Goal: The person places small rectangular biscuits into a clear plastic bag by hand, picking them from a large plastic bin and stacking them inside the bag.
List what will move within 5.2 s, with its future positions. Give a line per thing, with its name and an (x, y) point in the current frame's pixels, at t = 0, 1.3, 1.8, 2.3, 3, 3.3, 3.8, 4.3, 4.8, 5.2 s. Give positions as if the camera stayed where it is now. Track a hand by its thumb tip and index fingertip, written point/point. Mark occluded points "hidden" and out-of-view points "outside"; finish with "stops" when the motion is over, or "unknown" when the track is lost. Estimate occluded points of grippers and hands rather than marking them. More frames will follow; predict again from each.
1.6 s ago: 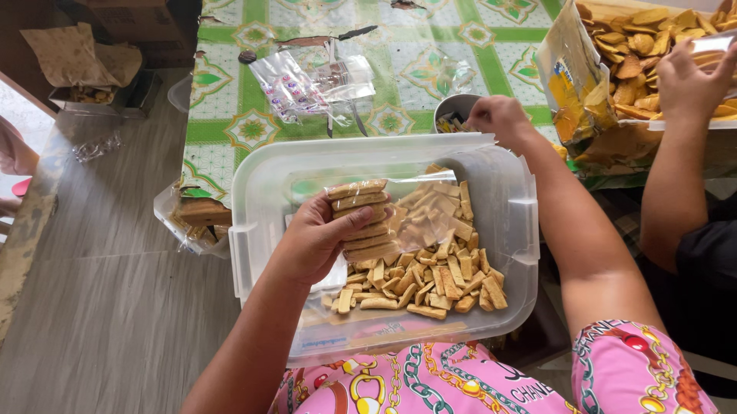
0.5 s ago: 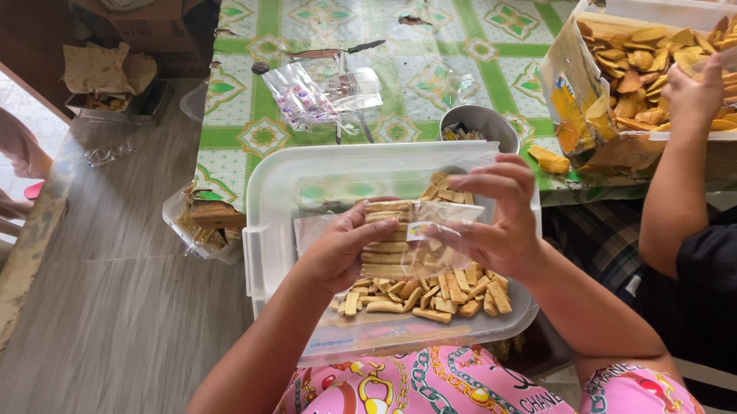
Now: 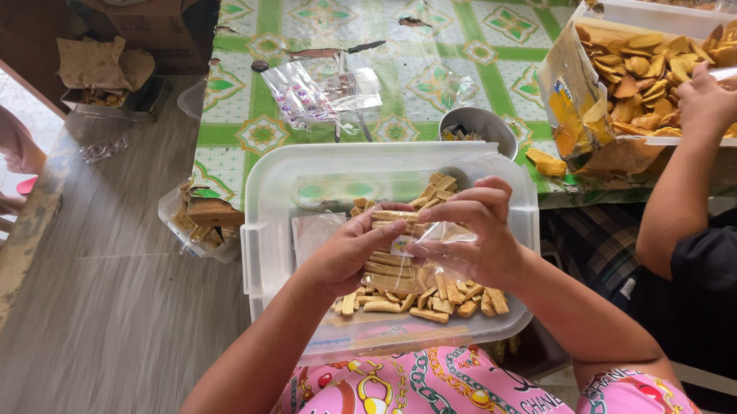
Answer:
small clear plastic bag: hidden (312, 245) (332, 268) (408, 236) (357, 211) (372, 249) (375, 264) stops
left hand: (397, 222)/(412, 213) (349, 285)/(352, 279) (347, 241)/(341, 243) (437, 203)/(416, 187) (351, 215)/(353, 202) (359, 263)/(360, 249) (365, 282)/(365, 265) stops
right hand: (415, 257)/(412, 245) (499, 308)/(515, 303) (552, 259)/(556, 253) (414, 230)/(416, 176) (432, 236)/(429, 227) (441, 307)/(429, 276) (453, 219)/(449, 205) (437, 186)/(434, 180) (429, 207)/(440, 186) (418, 211)/(434, 187)

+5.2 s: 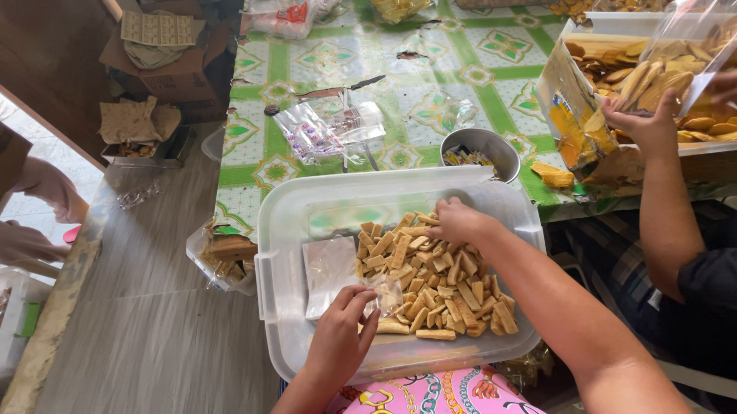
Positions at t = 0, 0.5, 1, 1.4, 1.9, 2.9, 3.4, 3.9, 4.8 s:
small clear plastic bag: (385, 294) (383, 294) (383, 293) (382, 294) (385, 296) (372, 277) (393, 228) (394, 239) (437, 220)
small rectangular biscuit: hidden hidden hidden hidden hidden (429, 241) (415, 235) (419, 230) (425, 221)
left hand: (376, 314)/(375, 296) (375, 313)/(374, 297) (375, 314)/(374, 297) (374, 314)/(373, 298) (378, 317)/(377, 300) (364, 295)/(366, 277) (396, 256)/(391, 227) (451, 263)/(453, 224) (401, 218)/(391, 206)
right hand: (428, 234)/(442, 209) (421, 239)/(433, 217) (430, 254)/(419, 231) (437, 257)/(425, 246) (433, 273)/(425, 252) (431, 251)/(421, 234) (427, 244)/(411, 222) (437, 225)/(421, 217) (430, 234)/(436, 220)

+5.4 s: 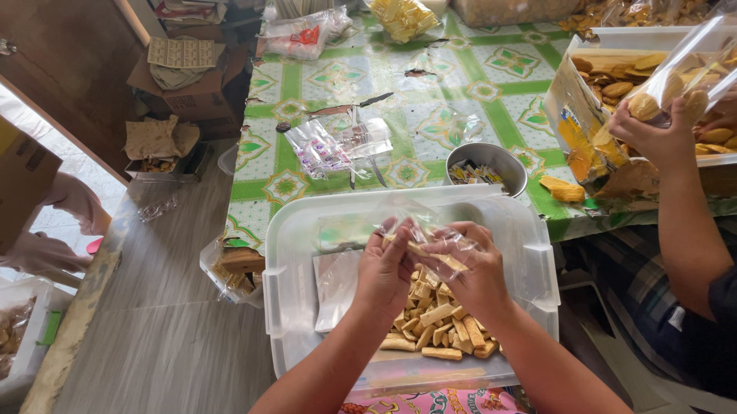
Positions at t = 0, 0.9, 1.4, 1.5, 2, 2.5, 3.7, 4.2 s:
small clear plastic bag: (426, 243) (422, 257) (420, 250) (422, 254) (421, 260) (422, 260) (399, 249) (407, 256)
small rectangular biscuit: (419, 252) (397, 260) (393, 263) (395, 263) (396, 263) (399, 261) (367, 249) (376, 256)
left hand: (402, 233)/(395, 219) (399, 233)/(404, 222) (378, 229)/(393, 215) (384, 229)/(400, 218) (380, 229)/(398, 221) (388, 231)/(401, 219) (358, 220)/(370, 210) (368, 226)/(377, 217)
right hand: (426, 260)/(427, 246) (416, 278)/(427, 267) (411, 276)/(434, 222) (409, 281)/(415, 243) (410, 271)/(428, 241) (410, 279)/(414, 258) (564, 398)/(556, 381) outside

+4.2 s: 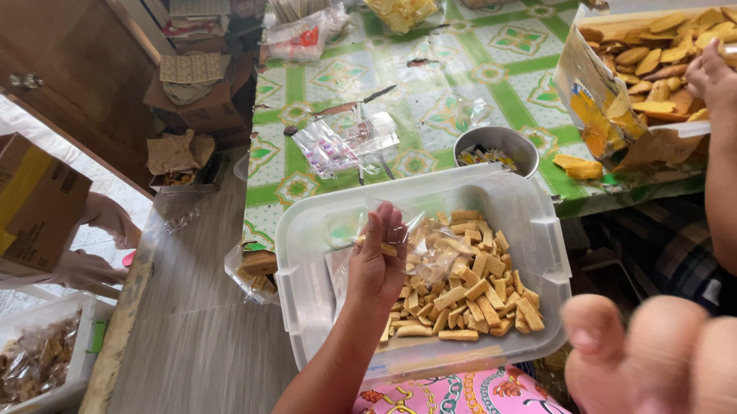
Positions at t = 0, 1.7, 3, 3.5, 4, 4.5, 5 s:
small clear plastic bag: (412, 245) (414, 242) (418, 244) (418, 246) (419, 252) (425, 254) (428, 259)
small rectangular biscuit: (381, 247) (383, 243) (387, 246) (387, 247) (389, 251) (394, 253) (396, 257)
left hand: (371, 219)/(381, 208) (374, 214)/(385, 204) (378, 218)/(389, 208) (378, 218)/(390, 208) (384, 222)/(395, 211) (389, 222)/(401, 213) (391, 227)/(401, 217)

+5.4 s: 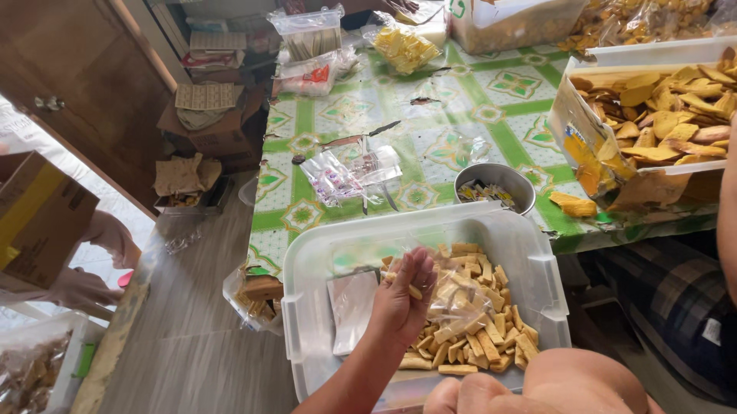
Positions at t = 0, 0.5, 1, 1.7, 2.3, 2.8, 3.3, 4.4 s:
small clear plastic bag: (439, 294) (441, 291) (442, 291) (395, 265) stops
small rectangular biscuit: (409, 289) (411, 284) (410, 283) (367, 271) stops
left hand: (406, 259)/(416, 251) (407, 257)/(418, 249) (406, 256)/(417, 248) (355, 242)/(368, 233) (354, 245)/(364, 239) stops
right hand: outside outside outside (466, 343)/(460, 302) (487, 329)/(482, 316) (475, 318)/(469, 305) (479, 337)/(480, 292) (507, 362)/(503, 324)

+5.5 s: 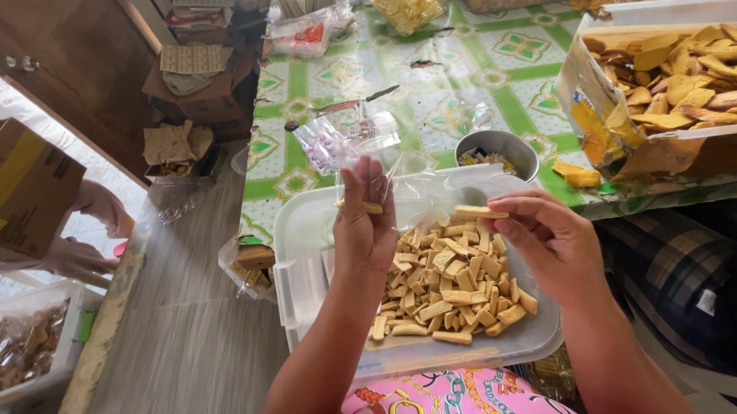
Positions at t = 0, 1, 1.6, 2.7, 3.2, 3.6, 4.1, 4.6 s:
small clear plastic bag: (400, 200) (427, 227) (422, 221) (384, 201) (415, 221) (408, 214) (377, 203) (377, 201)
small rectangular biscuit: (365, 207) (394, 232) (396, 230) (349, 215) (384, 229) (381, 230) (354, 220) (355, 219)
small rectangular biscuit: (480, 213) (397, 221) (398, 221) (350, 206) (385, 220) (381, 221) (354, 212) (354, 211)
small rectangular biscuit: hidden hidden hidden (449, 223) (422, 218) (380, 211) (353, 203) (354, 202)
left hand: (344, 175)/(362, 161) (384, 201)/(404, 183) (380, 196)/(399, 180) (327, 186)/(344, 166) (364, 199)/(386, 177) (370, 197)/(382, 177) (343, 190)/(351, 170) (343, 188)/(353, 170)
right hand: (501, 226)/(497, 211) (428, 254)/(438, 194) (427, 230)/(420, 202) (464, 232)/(452, 217) (442, 235)/(451, 221) (441, 216)/(432, 191) (473, 241)/(461, 240) (458, 237)/(461, 234)

